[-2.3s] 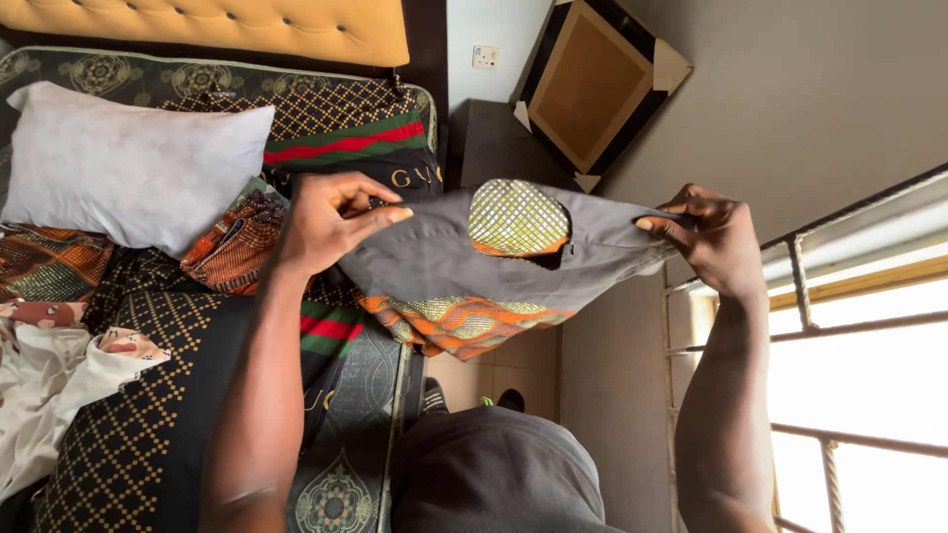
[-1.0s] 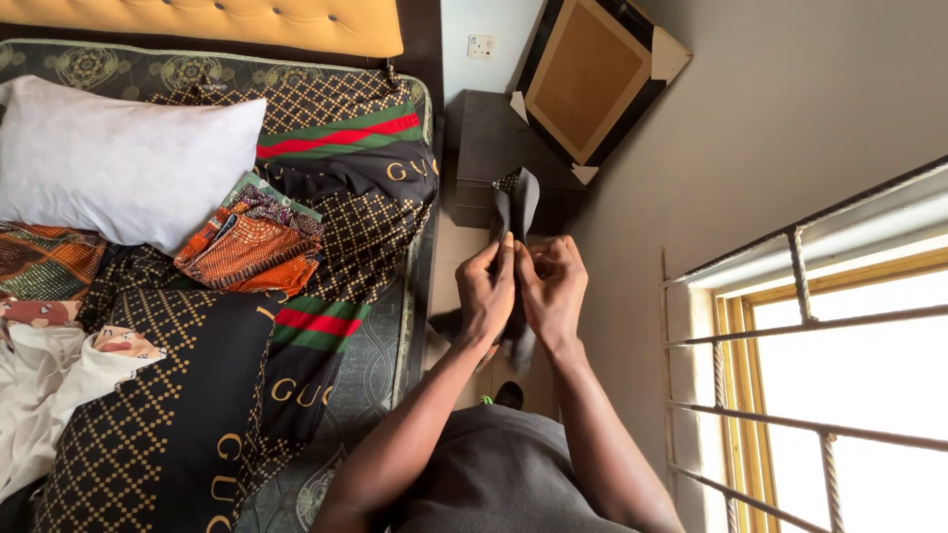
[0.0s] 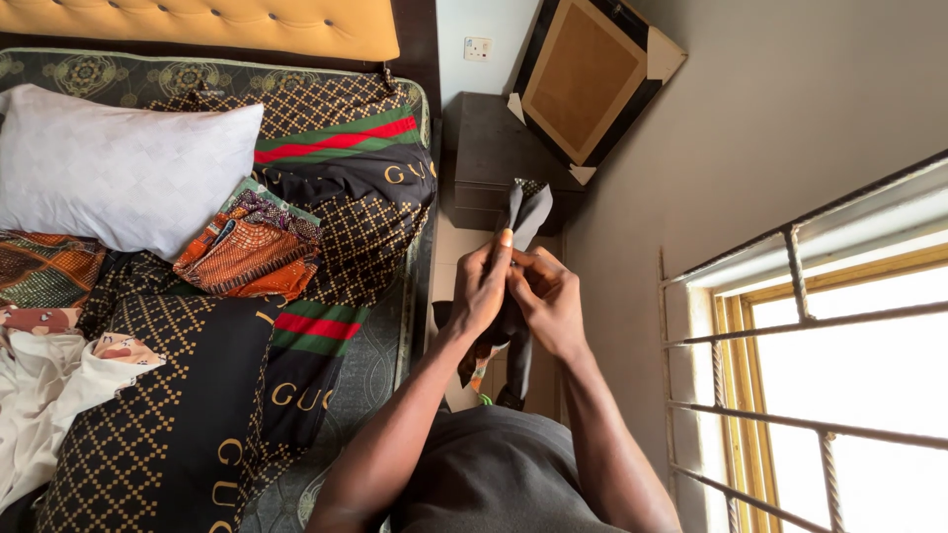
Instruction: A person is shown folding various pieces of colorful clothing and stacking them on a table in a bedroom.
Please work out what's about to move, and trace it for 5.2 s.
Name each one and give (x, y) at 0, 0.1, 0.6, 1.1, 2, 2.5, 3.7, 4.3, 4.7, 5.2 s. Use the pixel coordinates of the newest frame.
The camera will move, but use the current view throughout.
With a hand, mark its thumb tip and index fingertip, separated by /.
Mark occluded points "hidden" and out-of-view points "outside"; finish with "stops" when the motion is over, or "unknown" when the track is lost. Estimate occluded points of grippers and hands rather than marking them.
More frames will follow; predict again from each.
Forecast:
gray and orange patterned shirt: (518, 237) (515, 238) (507, 270) (516, 266) (530, 277) (566, 262) (583, 270) (581, 257) (534, 230) (527, 216)
left hand: (508, 240)/(522, 256) (503, 239)/(517, 257) (505, 258)/(506, 240) (498, 259)/(508, 238) (507, 268)/(511, 233) (519, 301)/(505, 271) (509, 322)/(493, 313) (469, 297)/(457, 305) (371, 227)/(374, 217) (347, 204)/(352, 178)
right hand: (509, 276)/(504, 258) (516, 288)/(503, 266) (606, 198)/(597, 194) (581, 198)/(582, 190) (574, 223)/(576, 212) (611, 212)/(615, 196) (650, 214)/(661, 202) (671, 172)/(682, 162) (690, 164)/(699, 151) (706, 155)/(719, 139)

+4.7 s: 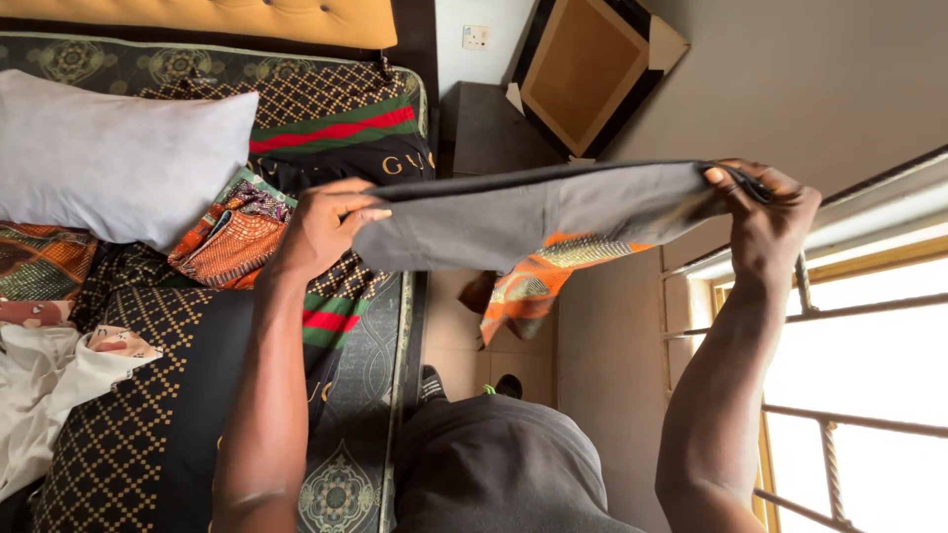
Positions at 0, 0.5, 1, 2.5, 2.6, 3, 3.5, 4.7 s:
gray and orange patterned shirt: (545, 230) (541, 215) (560, 240) (328, 124) (182, 163) (322, 299) (381, 291) (405, 278)
left hand: (379, 211)/(382, 200) (356, 185)/(363, 158) (378, 242)/(369, 239) (102, 96)/(96, 98) unknown
right hand: (706, 179)/(716, 167) (728, 172)/(742, 158) (736, 173)/(753, 157) (450, 39)/(444, 35) (373, 136)/(358, 121) (374, 426)/(367, 420) (432, 417)/(430, 412) (437, 345)/(412, 364)

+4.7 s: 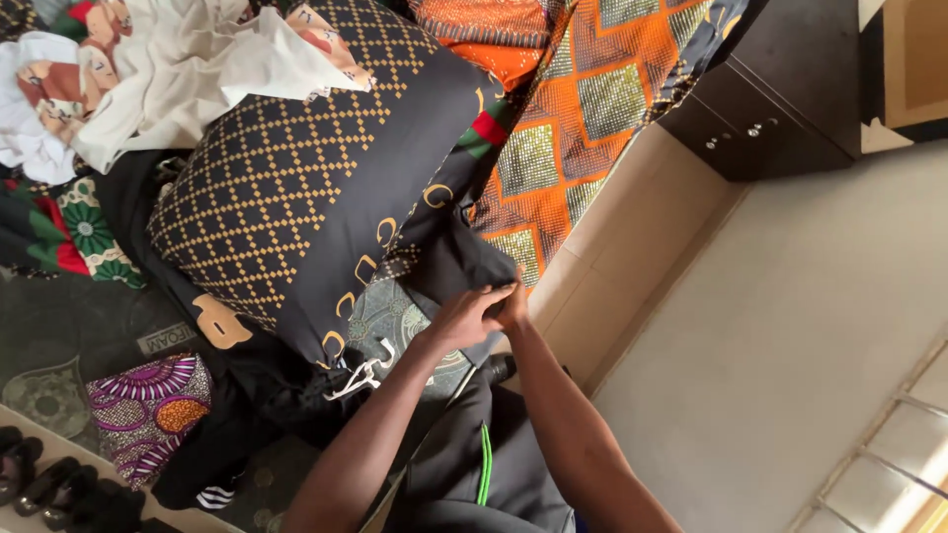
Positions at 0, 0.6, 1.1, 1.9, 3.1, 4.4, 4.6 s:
gray and orange patterned shirt: (541, 170) (558, 189) (543, 183) (524, 172) (539, 170) (555, 176) (552, 181)
left hand: (488, 310)/(506, 282) (465, 264)/(444, 238) (444, 272)/(427, 267) (440, 274)/(449, 279) (426, 260)/(431, 254) (590, 107)/(578, 65) (584, 106)/(581, 82)
right hand: (518, 258)/(481, 263) (521, 300)/(541, 299) (507, 310)/(510, 313) (478, 314)/(468, 281) (511, 298)/(495, 284) (521, 240)/(489, 209) (523, 248)/(496, 218)

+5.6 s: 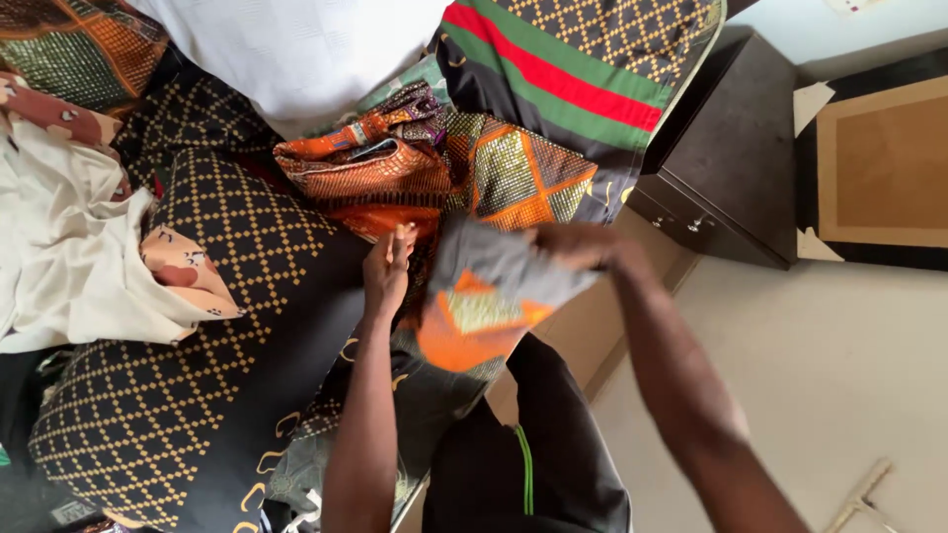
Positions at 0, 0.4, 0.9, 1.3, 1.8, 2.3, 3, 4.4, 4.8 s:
gray and orange patterned shirt: (496, 266) (486, 254) (511, 223) (495, 211) (502, 235) (494, 262) (488, 244) (484, 232) (486, 262)
left hand: (400, 233)/(410, 229) (434, 275)/(416, 254) (444, 279)/(421, 264) (446, 278)/(441, 276) (456, 310)/(455, 306) (462, 345)/(436, 301) (447, 217)/(426, 198) (434, 260)/(430, 258) (417, 288)/(414, 273)
right hand: (539, 258)/(522, 250) (568, 189)/(572, 179) (491, 319)/(512, 325) (490, 305)/(497, 315) (547, 324)/(549, 323) (553, 338)/(548, 338) (558, 209)/(557, 201) (523, 242)/(520, 240) (541, 264)/(530, 257)

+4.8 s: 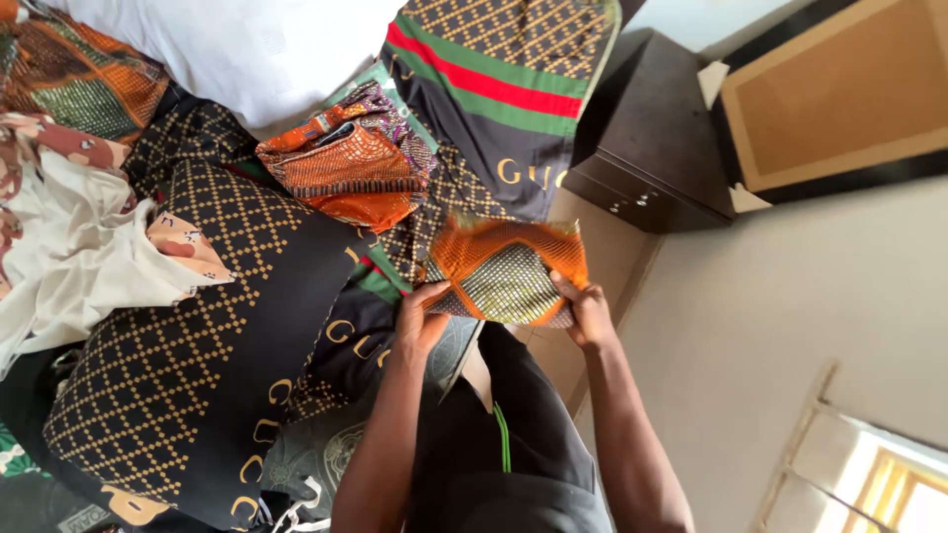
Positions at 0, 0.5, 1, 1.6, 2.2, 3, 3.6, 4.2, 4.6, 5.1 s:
gray and orange patterned shirt: (507, 271) (497, 349) (429, 441) (289, 450) outside outside outside outside outside outside
left hand: (439, 286)/(439, 273) (417, 353)/(431, 314) (271, 508)/(265, 446) outside/(137, 504) outside outside outside outside outside outside
right hand: (557, 277)/(548, 272) (582, 369)/(597, 336) (451, 452)/(466, 386) (378, 377)/(350, 340) (12, 520)/outside outside outside outside outside outside

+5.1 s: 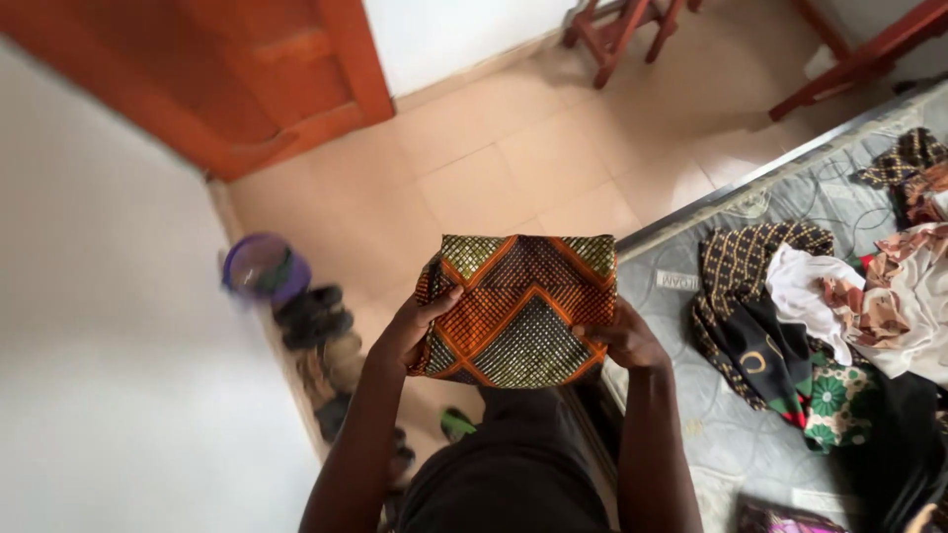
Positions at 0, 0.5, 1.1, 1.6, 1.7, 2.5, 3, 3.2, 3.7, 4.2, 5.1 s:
gray and orange patterned shirt: (518, 311) (520, 180) (603, 60) (675, 36) (696, 24) outside outside outside outside stops
left hand: (456, 302)/(463, 289) (476, 91)/(480, 114) outside outside outside outside outside outside outside outside (908, 72)/outside
right hand: (580, 334)/(574, 302) (583, 155)/(584, 139) (646, 18)/(667, 12) outside outside outside outside outside outside outside (889, 91)/(912, 116)

